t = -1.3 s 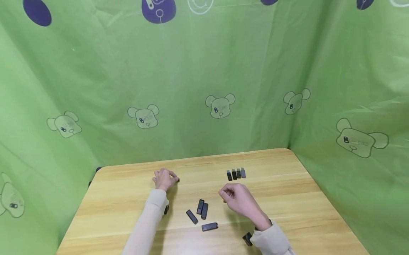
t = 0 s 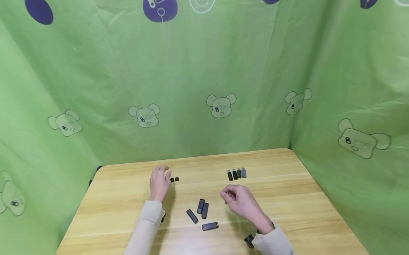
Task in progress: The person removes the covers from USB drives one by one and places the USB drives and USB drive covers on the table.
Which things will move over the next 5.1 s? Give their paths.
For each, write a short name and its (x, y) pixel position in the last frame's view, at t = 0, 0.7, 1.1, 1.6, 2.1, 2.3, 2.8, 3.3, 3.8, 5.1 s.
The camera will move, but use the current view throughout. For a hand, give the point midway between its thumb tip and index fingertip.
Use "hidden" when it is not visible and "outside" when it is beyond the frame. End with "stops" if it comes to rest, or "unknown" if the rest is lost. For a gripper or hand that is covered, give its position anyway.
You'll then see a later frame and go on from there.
black USB drive: (211, 226) (211, 226) (211, 226) (211, 226) (211, 227) (210, 228) (213, 212) (210, 189) (205, 188) (203, 195)
small black USB cap: (204, 227) (204, 227) (204, 227) (204, 227) (204, 227) (204, 227) (207, 210) (202, 186) (197, 184) (197, 193)
left hand: (180, 169) (174, 193) (175, 201) (178, 201) (182, 201) (183, 201) (185, 198) (195, 190) (205, 185) (211, 192)
right hand: (231, 195) (230, 201) (224, 213) (223, 227) (223, 227) (224, 228) (225, 212) (224, 192) (219, 191) (212, 196)

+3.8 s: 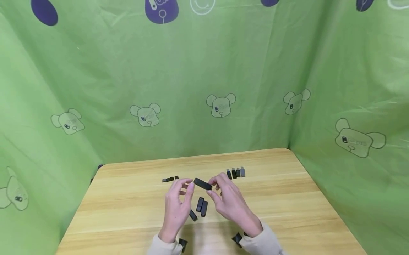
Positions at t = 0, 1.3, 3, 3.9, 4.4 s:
black USB drive: (204, 185) (202, 192) (222, 193) (225, 166) (224, 173)
small black USB cap: (196, 181) (196, 190) hidden (170, 184) (174, 187)
left hand: (204, 182) (210, 190) unknown
right hand: (218, 188) (211, 194) (232, 194) (234, 171) (233, 177)

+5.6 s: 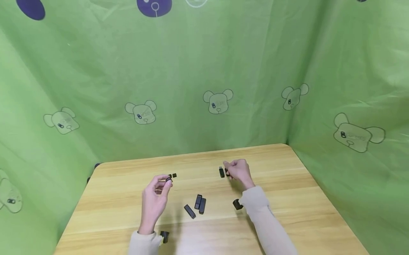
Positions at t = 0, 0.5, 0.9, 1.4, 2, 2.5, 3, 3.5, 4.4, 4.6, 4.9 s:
small black USB cap: (169, 179) (171, 167) (177, 165) (182, 170) (182, 175) stops
left hand: (182, 178) (183, 167) (188, 165) (193, 169) (193, 174) (193, 172) (193, 172) (192, 172) (179, 151) (174, 153) (172, 166)
right hand: (235, 165) (235, 165) (233, 170) (235, 173) (235, 176) (236, 176) (236, 175) (237, 175) (238, 174) (238, 173) (233, 176)

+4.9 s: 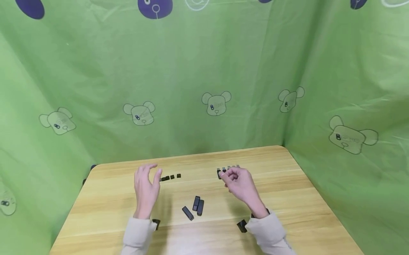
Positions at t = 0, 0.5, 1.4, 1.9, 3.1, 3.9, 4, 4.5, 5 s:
black USB drive: (201, 208) (201, 208) (201, 208) (201, 208) (201, 207) (202, 197) (201, 194) (199, 185) (199, 183)
small black USB cap: (202, 202) (202, 202) (202, 202) (202, 202) (202, 201) (204, 191) (204, 188) (202, 178) (201, 176)
left hand: (170, 167) (173, 190) (171, 201) (168, 205) (174, 207) (179, 203) (180, 201) (188, 195) (194, 188)
right hand: (231, 177) (225, 181) (214, 190) (212, 198) (211, 206) (212, 195) (212, 192) (209, 182) (209, 180)

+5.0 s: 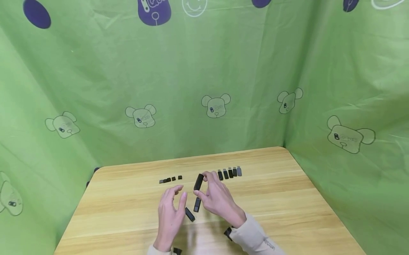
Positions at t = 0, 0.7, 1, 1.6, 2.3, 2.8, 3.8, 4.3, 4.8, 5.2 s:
black USB drive: (199, 183) (194, 188) (193, 192) (190, 191) (188, 191) (188, 192) (186, 191) (186, 191) (200, 195) (209, 173)
small black USB cap: (201, 176) (195, 180) (193, 184) (190, 184) (187, 184) (186, 186) (182, 185) (182, 185) (129, 174) (150, 180)
left hand: (194, 188) (200, 181) (202, 182) (200, 185) (198, 184) (197, 186) (193, 185) (191, 184) (141, 175) (160, 179)
right hand: (209, 181) (204, 187) (202, 190) (200, 190) (197, 197) (197, 198) (198, 197) (198, 197) (212, 202) (220, 180)

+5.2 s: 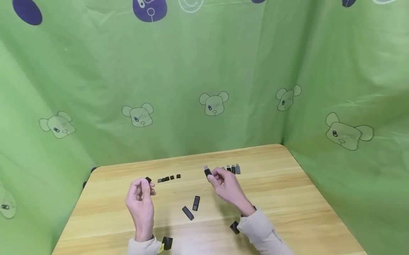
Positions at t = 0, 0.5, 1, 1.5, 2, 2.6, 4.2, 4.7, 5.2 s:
black USB drive: (208, 172) (214, 160) (212, 163) (212, 171) (211, 175) stops
small black USB cap: (148, 180) (154, 184) (158, 186) (157, 186) (155, 187) (157, 188) (170, 191) (175, 189) (178, 181)
left hand: (159, 179) (164, 182) (168, 182) (166, 184) (165, 185) (168, 186) (181, 189) (188, 187) (191, 182)
right hand: (219, 179) (224, 164) (222, 167) (222, 175) (222, 181) (225, 183) (221, 175) (223, 165) (226, 165)

